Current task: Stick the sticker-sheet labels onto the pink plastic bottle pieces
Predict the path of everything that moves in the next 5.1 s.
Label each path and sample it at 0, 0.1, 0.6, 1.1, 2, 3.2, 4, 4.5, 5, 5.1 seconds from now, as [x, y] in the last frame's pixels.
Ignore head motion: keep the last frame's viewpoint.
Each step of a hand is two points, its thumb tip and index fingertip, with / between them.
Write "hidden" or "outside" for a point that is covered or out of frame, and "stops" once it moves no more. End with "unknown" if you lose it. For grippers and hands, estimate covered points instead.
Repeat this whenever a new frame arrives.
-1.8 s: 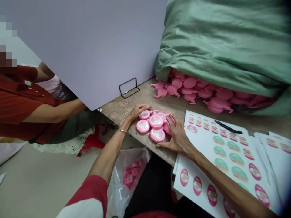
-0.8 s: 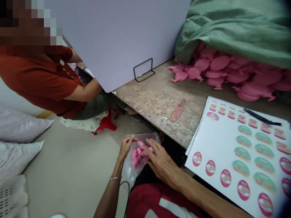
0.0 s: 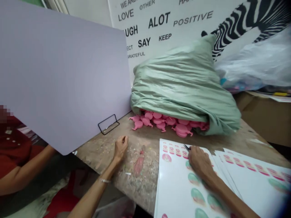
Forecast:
black tweezers: [187, 148] [188, 147] [176, 133] [166, 121] [216, 185] [195, 177] [179, 164] [176, 158] [180, 154] [181, 153]
bunch of plain pink bottle pieces: [166, 123] [166, 123] [163, 127] [159, 132] [157, 139] stops
pink plastic bottle piece: hidden hidden hidden hidden [153, 165] [162, 169] [161, 162] [162, 162] [168, 181] [168, 180]
round pink sticker label: [166, 158] [166, 158] [166, 158] [166, 158] [166, 158] [166, 158] [169, 162] [165, 152] [168, 150] [167, 148]
left hand: [127, 137]/[129, 140] [129, 129]/[130, 131] unknown

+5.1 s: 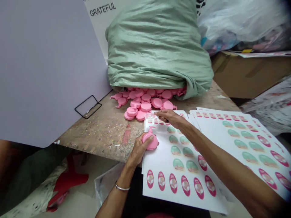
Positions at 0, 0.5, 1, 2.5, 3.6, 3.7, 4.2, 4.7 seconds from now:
black tweezers: [161, 117] [173, 137] [171, 139] [167, 134] [162, 129] [169, 138] [200, 201] outside
pink plastic bottle piece: [150, 141] [153, 142] [154, 143] [152, 143] [124, 134] stops
pink plastic bottle piece: hidden hidden hidden hidden [151, 142] [148, 146] [132, 150] [156, 155]
partly used sticker sheet: [175, 154] [175, 154] [175, 154] [175, 154] [175, 154] [175, 154] [179, 151] [220, 152]
round pink sticker label: [150, 116] [155, 142] [154, 143] [153, 142] [124, 133] stops
left hand: [153, 136]/[153, 135] [145, 131]/[156, 132] [144, 132]/[158, 133] [153, 136]/[154, 135] [150, 132]/[156, 134] [152, 139]/[153, 137] [135, 143]/[134, 139] [163, 149]/[162, 151]
right hand: [154, 113]/[161, 118] [162, 138]/[158, 136] [160, 139]/[157, 135] [159, 137]/[161, 128] [159, 127]/[157, 128] [164, 150]/[163, 133] [209, 191]/[188, 182] outside

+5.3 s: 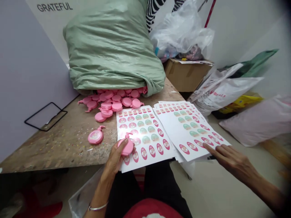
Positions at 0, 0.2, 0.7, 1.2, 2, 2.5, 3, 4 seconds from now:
black tweezers: [212, 157] [215, 155] [142, 137] [143, 138] [143, 139] [142, 137] [140, 141] [140, 141]
partly used sticker sheet: [189, 129] [182, 126] stops
round pink sticker label: [136, 141] [136, 141] [136, 141] [136, 141] [135, 142] [130, 140] [127, 145] [127, 145]
left hand: [129, 139]/[131, 141] [128, 139]/[129, 141] [128, 140]/[128, 140] [126, 139]/[127, 139] [126, 140]/[127, 139] [117, 139]/[125, 136] [116, 140]/[127, 137] [114, 139]/[127, 136]
right hand: [217, 152]/[203, 145] [210, 157]/[208, 144] [141, 136]/[141, 138] [142, 137]/[142, 139] [138, 140]/[142, 140] [136, 137]/[134, 135] [133, 142]/[131, 139] [132, 141]/[131, 139]

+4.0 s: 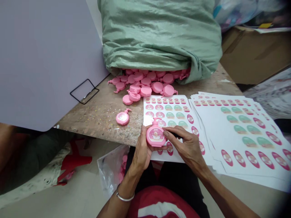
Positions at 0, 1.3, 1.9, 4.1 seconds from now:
black tweezers: [174, 135] [162, 121] [135, 94] [167, 125]
pink plastic bottle piece: [156, 136] [149, 135] [109, 120] [107, 120]
round pink sticker label: [156, 135] [149, 134] [109, 119] [106, 119]
round pink sticker label: hidden hidden [150, 133] [152, 126]
left hand: [144, 126]/[157, 126] [142, 129]/[146, 131] [107, 115]/[108, 116] unknown
right hand: [165, 133]/[163, 130] [154, 127]/[160, 115] [134, 95]/[134, 92] [158, 124]/[164, 128]

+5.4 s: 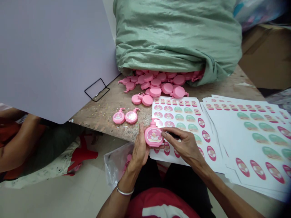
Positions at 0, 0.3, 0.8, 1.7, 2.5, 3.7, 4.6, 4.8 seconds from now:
black tweezers: [172, 134] [172, 134] [173, 128] [182, 90] [181, 122] [185, 123] [180, 128] [180, 128]
pink plastic bottle piece: [154, 136] [154, 136] [151, 136] [135, 125] stops
pink plastic bottle piece: [179, 92] [179, 92] [179, 92] [179, 91] [162, 127] stops
round pink sticker label: [154, 136] [154, 135] [152, 135] [136, 124] stops
round pink sticker label: [169, 124] [169, 124] [169, 124] [169, 124] [169, 124] [171, 123] [161, 128] [161, 128]
left hand: [143, 124]/[154, 124] [143, 124]/[155, 125] [154, 131]/[153, 130] [135, 119]/[134, 117] [166, 121]/[166, 123] [165, 122]/[165, 122] [151, 117]/[162, 118] [150, 116]/[162, 118]
right hand: [162, 133]/[160, 131] [162, 133]/[161, 131] [162, 132]/[167, 122] [174, 97]/[181, 87] [179, 121]/[179, 122] [178, 121]/[182, 123] [169, 127]/[168, 124] [169, 127]/[168, 124]

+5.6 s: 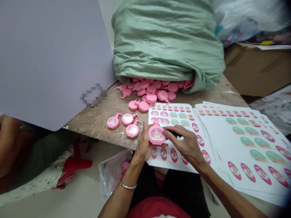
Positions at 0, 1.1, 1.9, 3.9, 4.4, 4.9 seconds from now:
black tweezers: [174, 133] [148, 107] [164, 126] [165, 131] stops
pink plastic bottle piece: [157, 134] [130, 122] [129, 126] stops
pink plastic bottle piece: [144, 107] [143, 108] [148, 133] hidden hidden [150, 135]
round pink sticker label: [157, 134] hidden [129, 125] stops
round pink sticker label: [154, 128] [154, 128] [154, 128] [149, 135] stops
left hand: [149, 123]/[158, 124] [135, 118]/[135, 114] [150, 126]/[151, 125] unknown
right hand: [164, 132]/[162, 130] [142, 112]/[148, 107] [163, 126]/[163, 128] [155, 131]/[153, 129] [155, 130]/[153, 129] [155, 130]/[156, 126]

